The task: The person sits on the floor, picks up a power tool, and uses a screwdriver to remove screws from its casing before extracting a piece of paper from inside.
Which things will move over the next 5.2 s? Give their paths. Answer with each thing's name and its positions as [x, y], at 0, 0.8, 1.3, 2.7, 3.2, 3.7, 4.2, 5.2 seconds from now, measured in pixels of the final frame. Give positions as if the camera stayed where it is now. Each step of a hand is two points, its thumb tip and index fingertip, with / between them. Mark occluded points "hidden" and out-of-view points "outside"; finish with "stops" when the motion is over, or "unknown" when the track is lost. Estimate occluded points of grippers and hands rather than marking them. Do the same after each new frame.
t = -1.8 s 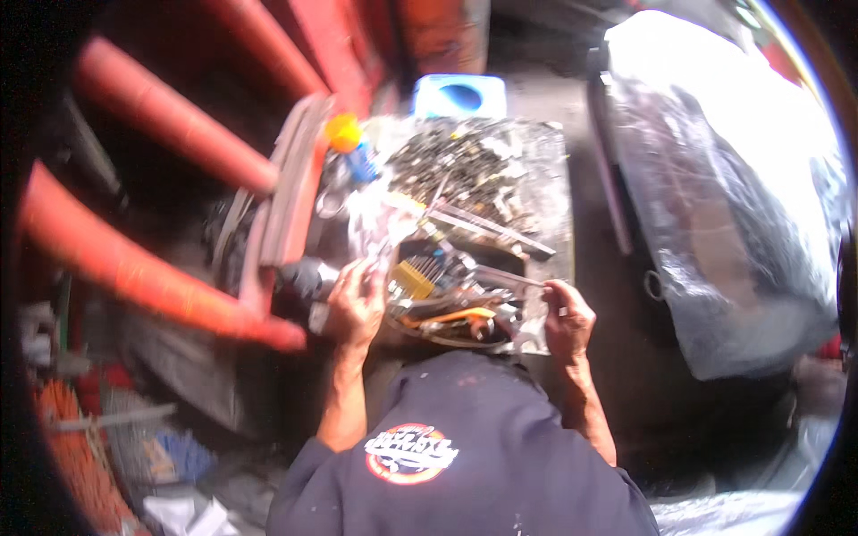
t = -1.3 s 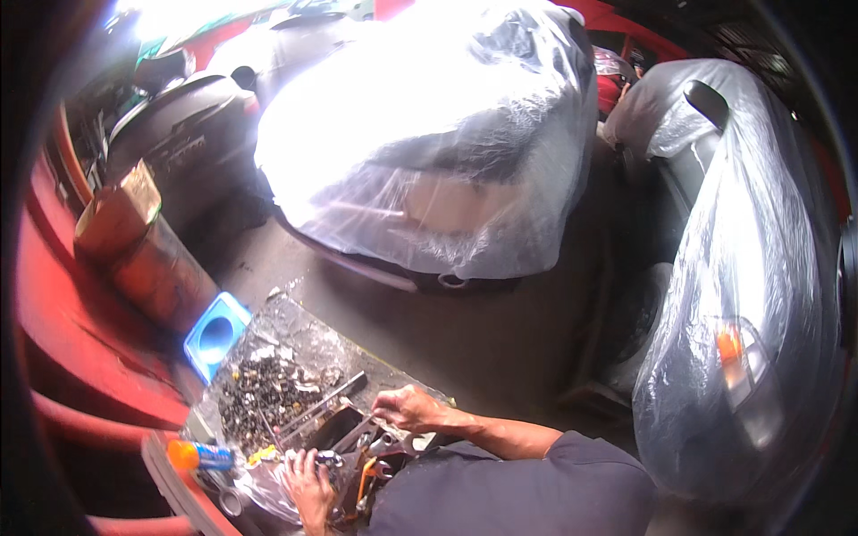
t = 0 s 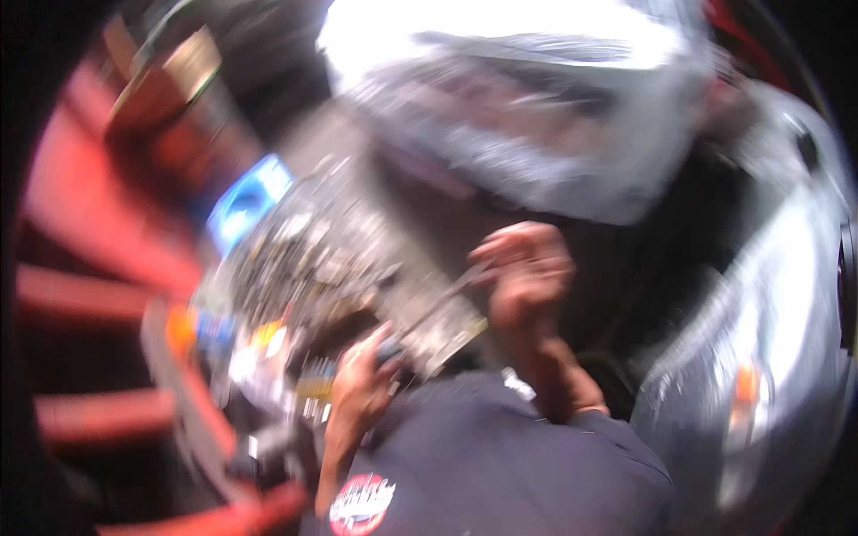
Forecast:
long screwdriver with blue and gray handle: [426, 319] [474, 392] [548, 333] [551, 332] [524, 308] [382, 302] [391, 295] [391, 295]
stubby blue screwdriver: hidden hidden hidden [371, 298] [293, 405] [305, 454] [315, 454] [333, 454]
left hand: [401, 359]/[394, 325] [445, 404]/[472, 406] [330, 360]/[328, 352] [334, 279]/[331, 257] [247, 414]/[251, 405] [263, 454]/[267, 441] [371, 411]/[352, 408] [298, 406]/[293, 400]
right hand: [502, 242]/[501, 240] [616, 316]/[599, 295] [643, 251]/[625, 242] [636, 265]/[623, 264] [618, 230]/[602, 226] [455, 253]/[450, 253] [477, 280]/[471, 274] [440, 336]/[437, 328]

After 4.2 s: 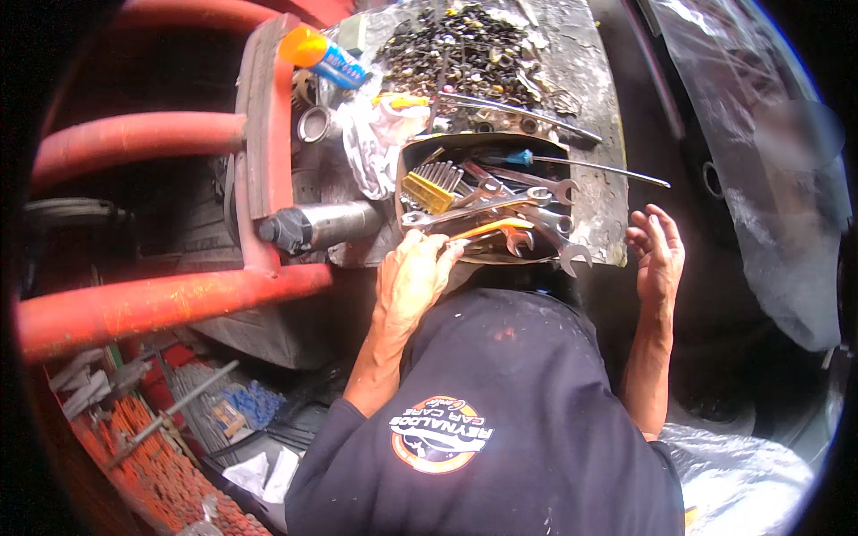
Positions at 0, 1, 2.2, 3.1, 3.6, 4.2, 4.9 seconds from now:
stubby blue screwdriver: [375, 277] [395, 287] hidden hidden [461, 330] [399, 262] [396, 245]
screwdriver with yellowish and black handle: hidden [433, 238] [723, 290] [650, 282] [587, 223] [521, 172] [521, 172]
left hand: [460, 258]/[440, 241] [391, 211]/[388, 200] [715, 336]/[729, 318] [661, 314]/[687, 250] [444, 294]/[476, 293] [387, 243]/[392, 231] [423, 225]/[421, 214]
right hand: [652, 220]/[648, 208] [593, 243]/[593, 232] [767, 312]/[773, 298] [699, 313]/[722, 294] [553, 203]/[552, 192] [500, 282]/[478, 264] [518, 194]/[498, 177]

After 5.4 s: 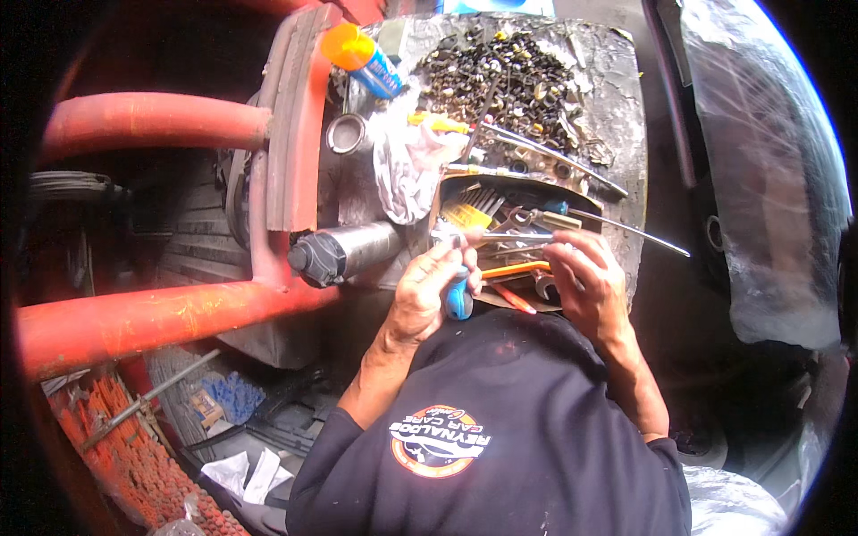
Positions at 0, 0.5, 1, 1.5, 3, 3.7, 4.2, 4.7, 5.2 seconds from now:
long screwdriver with blue and gray handle: [603, 220] [603, 220] [597, 219] [703, 247] [699, 513] [691, 494] [690, 493] [675, 476] [673, 435]
stubby blue screwdriver: [459, 291] [485, 278] [427, 293] [460, 254] [696, 412] [733, 473] [735, 469] [724, 450] [714, 396]
long silver wrench: [509, 237] [527, 236] [522, 240] stops
left hand: [454, 256]/[478, 237] [473, 246]/[480, 226] [388, 271]/[396, 259] [429, 216]/[434, 206] [733, 408]/[742, 388] [759, 478]/[769, 451] [759, 472]/[768, 460] [756, 448]/[763, 436] [688, 356]/[701, 329]
right hand: [556, 270]/[550, 250] [610, 191]/[616, 181] [621, 194]/[623, 191] [750, 305]/[752, 294] [752, 493]/[760, 490] [731, 472]/[739, 489] [729, 472]/[733, 485] [712, 458]/[729, 452] [708, 390]/[728, 386]

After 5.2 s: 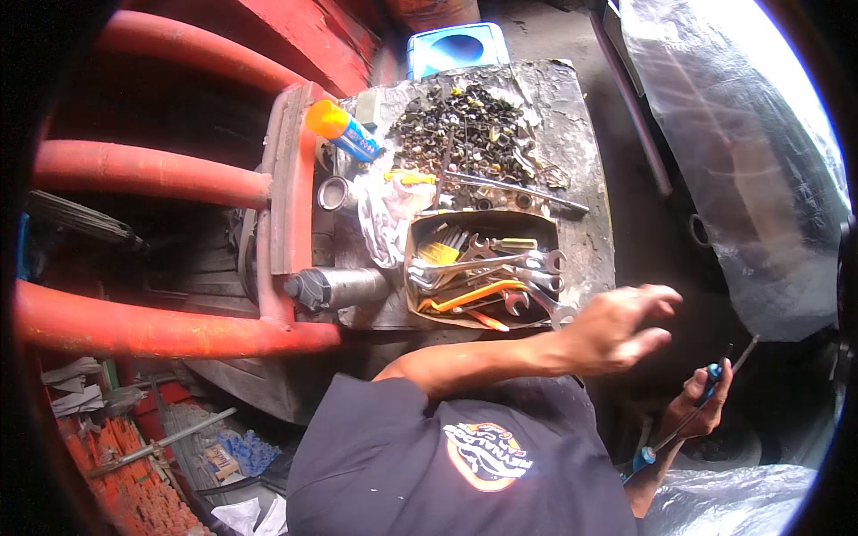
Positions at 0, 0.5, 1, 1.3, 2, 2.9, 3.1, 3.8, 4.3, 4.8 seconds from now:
long screwdriver with blue and gray handle: [677, 429] [685, 388] [679, 353] [673, 334] [662, 336] [664, 356] [665, 363] [648, 360] [633, 374] [626, 379]
stubby blue screwdriver: [713, 377] [711, 332] [694, 290] [680, 270] [666, 279] [675, 301] [676, 308] [640, 297] [621, 312] [608, 315]
screwdriver with yellowish and black handle: [507, 244] [507, 244] [507, 244] hidden hidden [465, 177] [453, 189] [524, 232] [549, 270] [540, 274]
long silver wrench: [476, 263] [476, 263] [501, 265] [504, 272] hidden hidden hidden hidden hidden hidden
left hand: [663, 335]/[671, 305] [482, 245]/[479, 244] [491, 314]/[482, 256] [478, 331]/[485, 278] [528, 254]/[507, 252] [434, 170]/[442, 164] [425, 181]/[435, 174] [486, 215]/[490, 210] [519, 246]/[524, 248] [516, 257]/[515, 253]
right hand: [705, 372]/[727, 362] [705, 331]/[722, 316] [689, 290]/[706, 268] [677, 273]/[691, 250] [657, 283]/[671, 260] [667, 302]/[685, 280] [668, 310]/[686, 288] [607, 298]/[636, 268] [593, 308]/[617, 285] [583, 316]/[602, 287]

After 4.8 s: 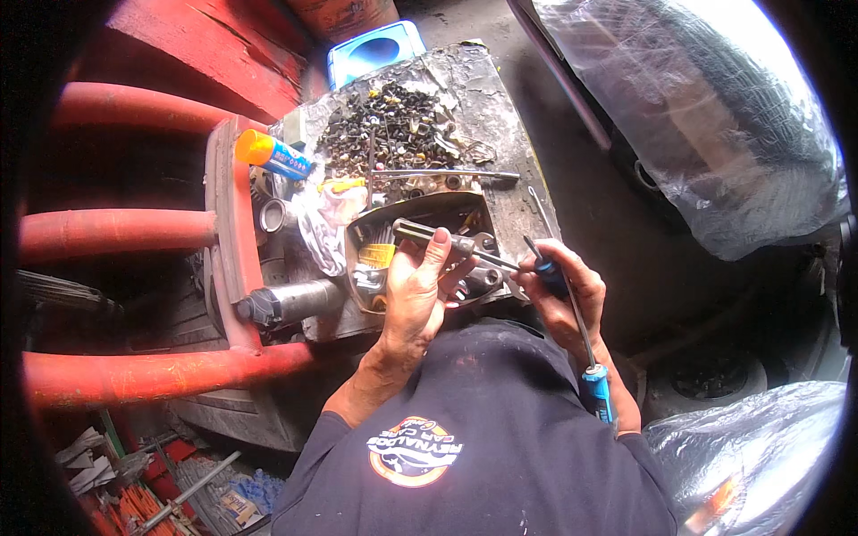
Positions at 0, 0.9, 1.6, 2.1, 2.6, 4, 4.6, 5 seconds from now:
long screwdriver with blue and gray handle: [583, 332] [579, 333] [591, 324] [632, 335] [622, 342] [641, 367] [601, 320] [587, 314]
stubby blue screwdriver: [548, 272] [546, 277] [570, 264] [605, 276] [592, 283] [620, 301] [565, 265] [557, 263]
screwdriver with yellowish and black handle: [460, 244] [458, 255] [466, 236] [555, 300] [541, 305] [563, 310] [524, 275] [521, 274]
left hand: [440, 235]/[442, 231] [440, 245]/[441, 237] [439, 235]/[452, 234] [440, 280]/[445, 262] [330, 526]/[378, 509] outside [512, 307]/[512, 273] [514, 302]/[519, 275]
right hand: [523, 278]/[534, 245] [526, 281]/[533, 248] [535, 259]/[558, 242] [570, 274]/[590, 264] [562, 281]/[581, 268] [577, 290]/[605, 279] [537, 257]/[553, 254] [528, 259]/[548, 253]

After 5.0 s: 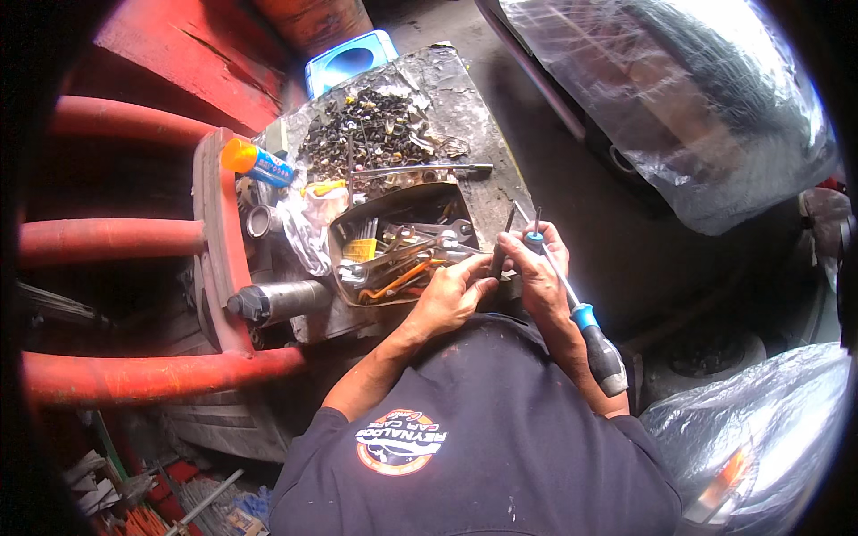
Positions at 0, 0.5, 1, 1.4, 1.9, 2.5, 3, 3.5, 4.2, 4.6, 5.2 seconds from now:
long screwdriver with blue and gray handle: [568, 288] [592, 305] [641, 314] [674, 260] [702, 258] [718, 316] [717, 337] [751, 312] [801, 261] [821, 220] [811, 218]
stubby blue screwdriver: [534, 241] [576, 242] [632, 266] [659, 221] hidden hidden hidden hidden hidden hidden hidden
screwdriver with yellowish and black handle: [499, 255] [421, 205] hidden hidden hidden hidden hidden hidden hidden hidden hidden
dark-framed glasses: hidden hidden hidden hidden [769, 269] [635, 234] [686, 255] hidden hidden hidden hidden
left hand: [495, 284]/[498, 258] [402, 232]/[405, 206] [396, 234]/[385, 214] [743, 320]/[750, 292] [755, 268]/[749, 250] [620, 226]/[625, 219] [682, 249]/[676, 242] [734, 244]/[731, 242] [764, 223]/[760, 223] [787, 204]/[784, 203] [786, 183]/[782, 181]
right hand: [504, 240]/[524, 233] [556, 231]/[558, 231] [642, 259]/[625, 263] [645, 228]/[646, 230] [693, 216]/[685, 224] [734, 283]/[723, 285] [723, 305]/[716, 312] [753, 283]/[746, 288] [802, 244]/[799, 243] [824, 207]/[821, 208] [812, 207]/[810, 208]

